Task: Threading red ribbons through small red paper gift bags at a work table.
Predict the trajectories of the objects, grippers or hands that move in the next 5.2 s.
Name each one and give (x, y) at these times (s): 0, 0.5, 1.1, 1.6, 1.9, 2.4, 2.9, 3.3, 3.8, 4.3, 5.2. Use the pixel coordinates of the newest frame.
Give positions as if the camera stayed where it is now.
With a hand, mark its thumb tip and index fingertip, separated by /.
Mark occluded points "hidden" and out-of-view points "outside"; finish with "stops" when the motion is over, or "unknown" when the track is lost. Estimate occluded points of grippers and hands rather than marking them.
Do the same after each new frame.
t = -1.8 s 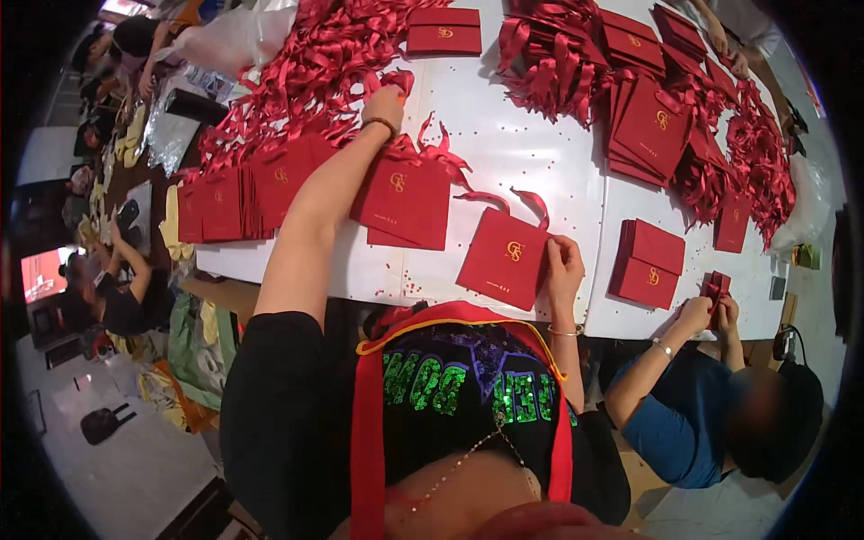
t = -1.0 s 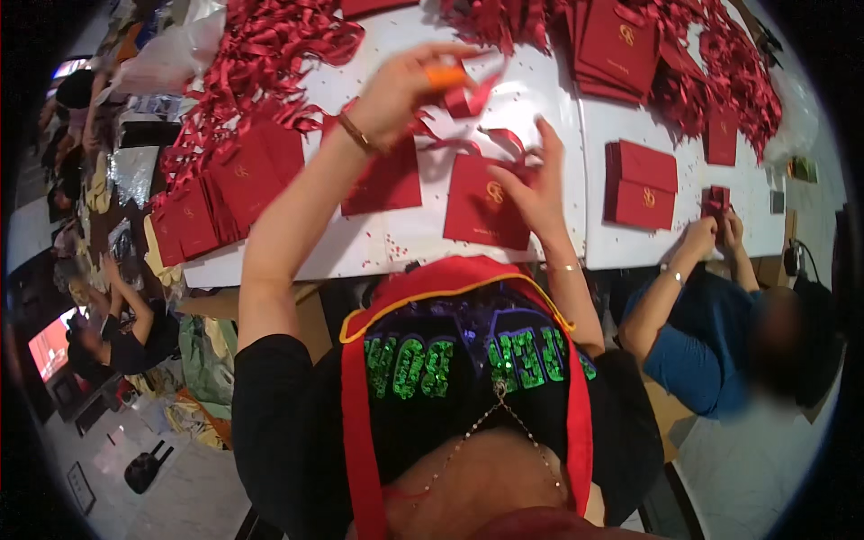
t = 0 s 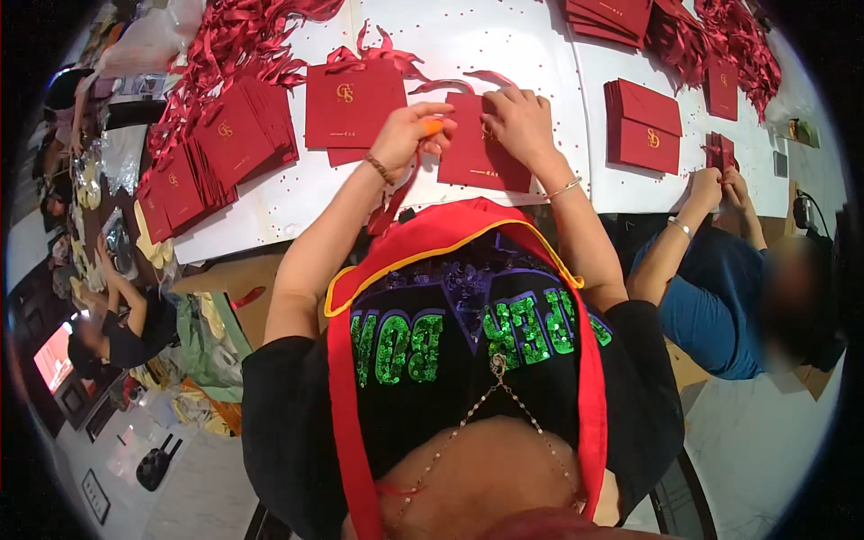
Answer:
red paper gift bag: (483, 144) (474, 162) (474, 167) (473, 168) (469, 169) (461, 170) (459, 171) (463, 163) (466, 163) (467, 160) (473, 166)
red satin ribbon: (401, 192) (433, 140) (446, 133) (447, 132) (446, 131) (408, 159) (413, 151) (415, 150) (393, 155) (390, 157) (423, 154)
left hand: (438, 119)/(448, 108) (438, 136)/(439, 127) (443, 134)/(444, 129) (445, 134)/(444, 122) (446, 135)/(442, 116) (440, 129)/(426, 135) (457, 104)/(451, 108) (425, 160)/(411, 114) (322, 199)/(322, 180) (353, 149)/(340, 147) (482, 136)/(479, 130)
right hand: (485, 114)/(487, 100) (464, 130)/(471, 120) (462, 137)/(465, 121) (462, 139)/(458, 121) (461, 139)/(456, 122) (461, 147)/(459, 135) (459, 149)/(457, 138) (464, 133)/(460, 117) (464, 130)/(462, 116) (493, 133)/(500, 109) (494, 138)/(501, 122)

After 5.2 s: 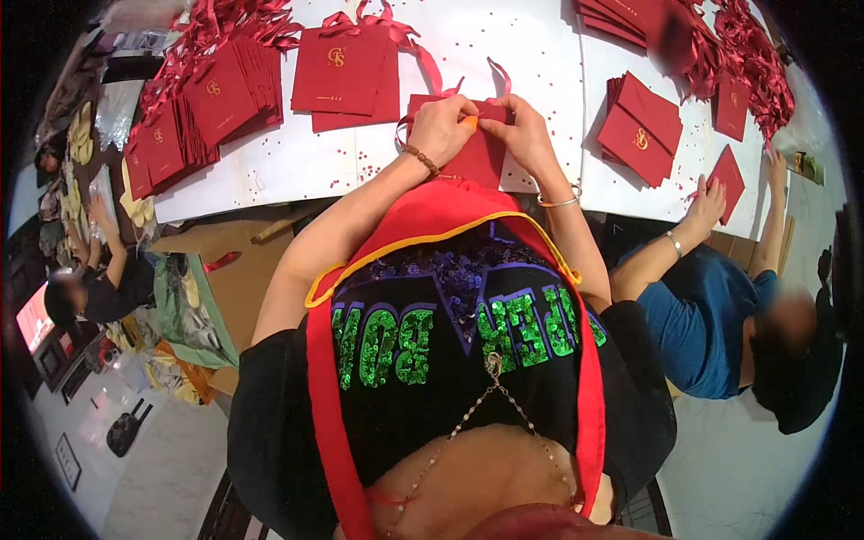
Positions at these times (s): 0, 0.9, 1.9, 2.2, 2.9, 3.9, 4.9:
red paper gift bag: (459, 146) (459, 147) (455, 146) (449, 146) (442, 144) (437, 152) (436, 143)
red satin ribbon: (409, 127) (408, 128) (404, 132) (402, 126) (399, 129) (425, 157) (426, 151)
left hand: (473, 116)/(471, 110) (475, 119)/(474, 105) (465, 116)/(471, 105) (461, 119)/(466, 107) (461, 115)/(465, 100) (455, 104)/(448, 102) (457, 84)/(454, 83)
right hand: (485, 120)/(496, 105) (486, 119)/(492, 106) (483, 123)/(485, 112) (477, 124)/(478, 113) (471, 119)/(475, 106) (470, 127)/(468, 114) (471, 128)/(469, 116)

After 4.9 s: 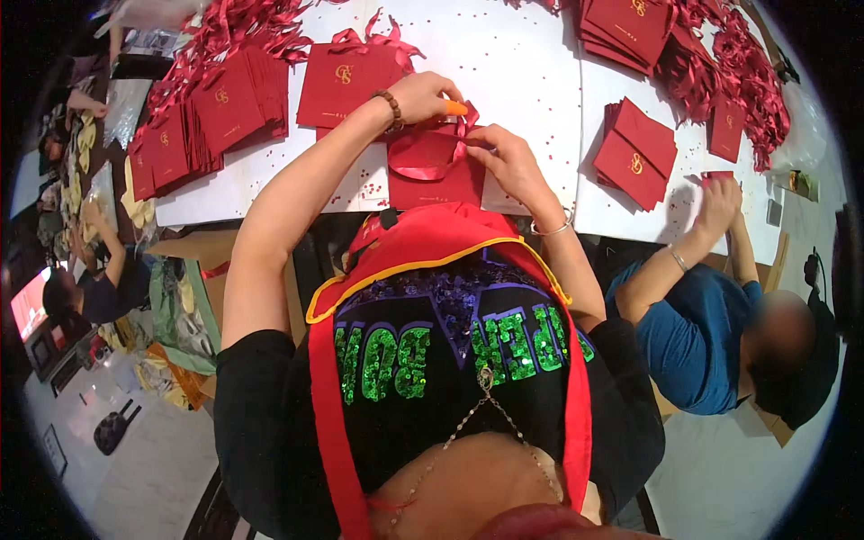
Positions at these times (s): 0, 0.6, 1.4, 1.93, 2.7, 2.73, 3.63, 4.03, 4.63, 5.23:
red paper gift bag: (436, 165) (408, 152) (438, 151) (358, 89) (375, 67) (370, 62) (341, 35) stops
red satin ribbon: (427, 171) (420, 61) (461, 101) (363, 46) (375, 23) (369, 19) hidden hidden hidden hidden
stack of red gift bags with ribbons: (347, 88) (347, 88) (347, 88) (358, 98) (375, 78) (370, 73) (341, 42) stops
red paper gift bag: hidden hidden hidden outside outside outside outside outside (460, 137) (444, 130)
red paper gift bag: hidden hidden hidden hidden hidden hidden outside outside (427, 141) (429, 131)
left hand: (458, 106)/(456, 106) (410, 28)/(413, 31) (424, 128)/(404, 102) (330, 84)/(314, 68) (355, 63)/(352, 53) (353, 58)/(351, 49) outside outside outside outside
right hand: (471, 151)/(469, 139) (457, 155)/(461, 110) (481, 121)/(499, 93) (380, 102)/(382, 83) (400, 74)/(419, 52) (396, 72)/(417, 47) (467, 84)/(469, 71) (470, 80)/(474, 66) (493, 122)/(502, 113) (466, 119)/(483, 95)

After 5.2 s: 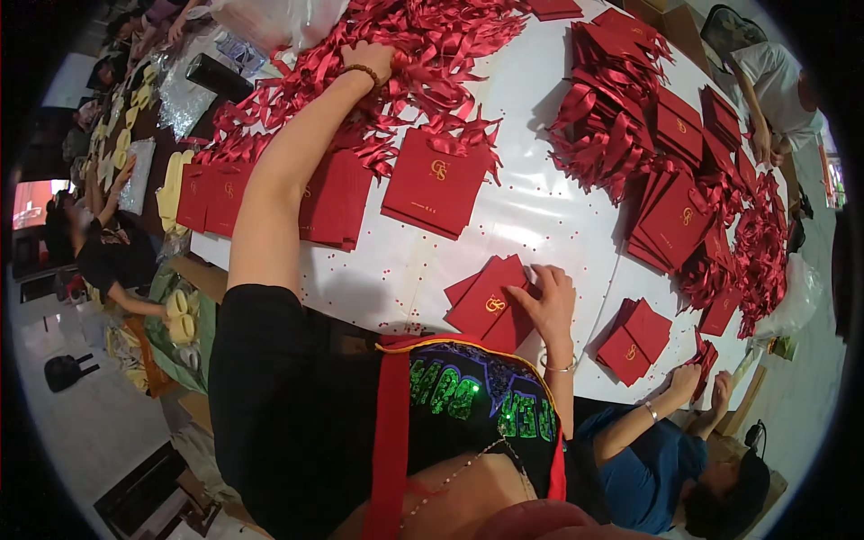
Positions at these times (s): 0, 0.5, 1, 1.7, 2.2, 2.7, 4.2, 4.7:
red paper gift bag: (495, 304) (500, 304) (508, 317) (526, 330) (524, 322) (524, 322) (490, 327) (483, 332)
red satin ribbon: hidden hidden outside (463, 229) (487, 251) (431, 293) (394, 298) (386, 305)
left hand: (387, 63)/(394, 53) (448, 54)/(439, 51) outside (472, 190)/(486, 184) (483, 219)/(499, 208) (443, 226)/(464, 202) (463, 281)/(469, 270) (475, 297)/(472, 291)
right hand: (513, 290)/(533, 270) (495, 289)/(501, 264) (507, 317)/(512, 286) (511, 308)/(526, 289) (475, 279)/(480, 243) (443, 299)/(440, 289) (501, 296)/(512, 286) (494, 293)/(496, 279)

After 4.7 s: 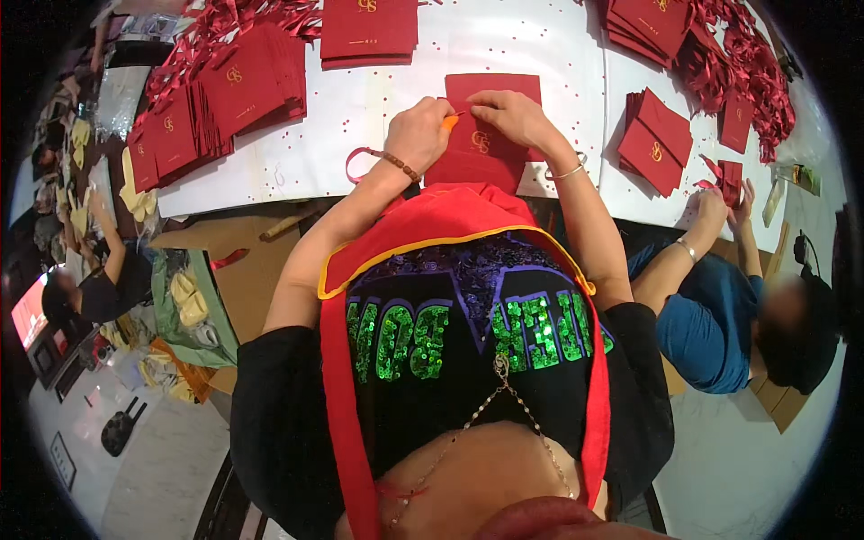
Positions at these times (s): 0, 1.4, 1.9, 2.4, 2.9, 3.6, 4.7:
red paper gift bag: (475, 151) (476, 148) (471, 148) (470, 146) (473, 142) (452, 148) (459, 144)
red satin ribbon: (356, 159) (357, 147) (368, 133) (398, 139) (419, 131) (431, 102) (429, 116)
left hand: (454, 118)/(449, 115) (455, 119)/(449, 106) (443, 103)/(439, 106) (459, 83)/(458, 90) (408, 158)/(410, 124) (421, 97)/(423, 94) (472, 119)/(469, 115)
right hand: (474, 110)/(474, 100) (471, 117)/(465, 100) (465, 121)/(468, 109) (467, 123)/(469, 112) (476, 108)/(473, 93) (449, 115)/(452, 98) (490, 119)/(496, 104)

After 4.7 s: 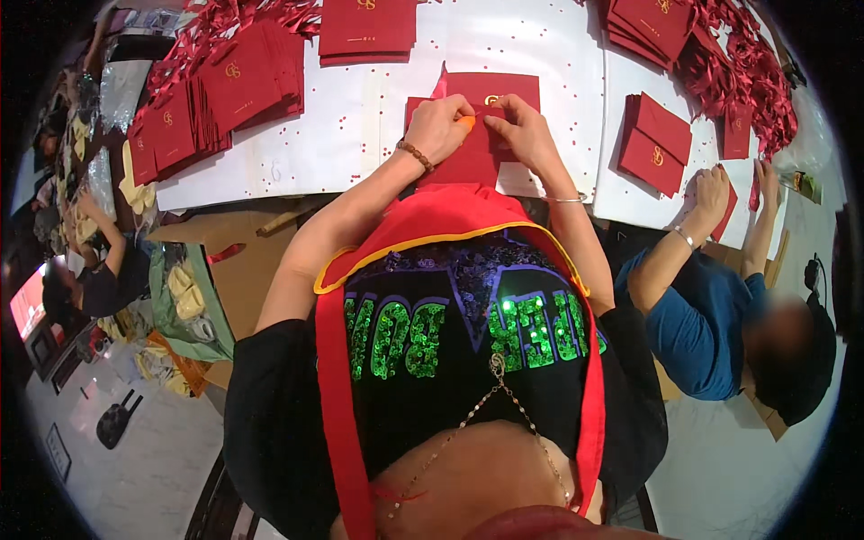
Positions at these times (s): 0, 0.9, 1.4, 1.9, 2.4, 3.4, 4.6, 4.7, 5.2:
red paper gift bag: (455, 143) (454, 144) (454, 147) (449, 148) (448, 148) (490, 126) (483, 131) stops
red satin ribbon: (425, 115) (408, 141) (422, 155) (424, 153) (443, 151) (515, 67) (515, 69) (514, 68) (499, 57)
red satin ribbon: hidden hidden hidden hidden hidden hidden outside (401, 90) (413, 146)
left hand: (469, 118)/(466, 115) (475, 121)/(477, 105) (482, 114)/(465, 106) (480, 103)/(472, 105) (481, 67)/(482, 74) (458, 69)/(451, 61) outside (377, 85)/(387, 83) (403, 146)/(413, 128)
right hand: (487, 119)/(494, 104) (489, 122)/(490, 110) (492, 128)/(489, 114) (489, 127)/(488, 115) (487, 128)/(487, 114) (547, 95)/(532, 83) (522, 113)/(529, 96) (520, 110)/(527, 93) (506, 106)/(510, 89)

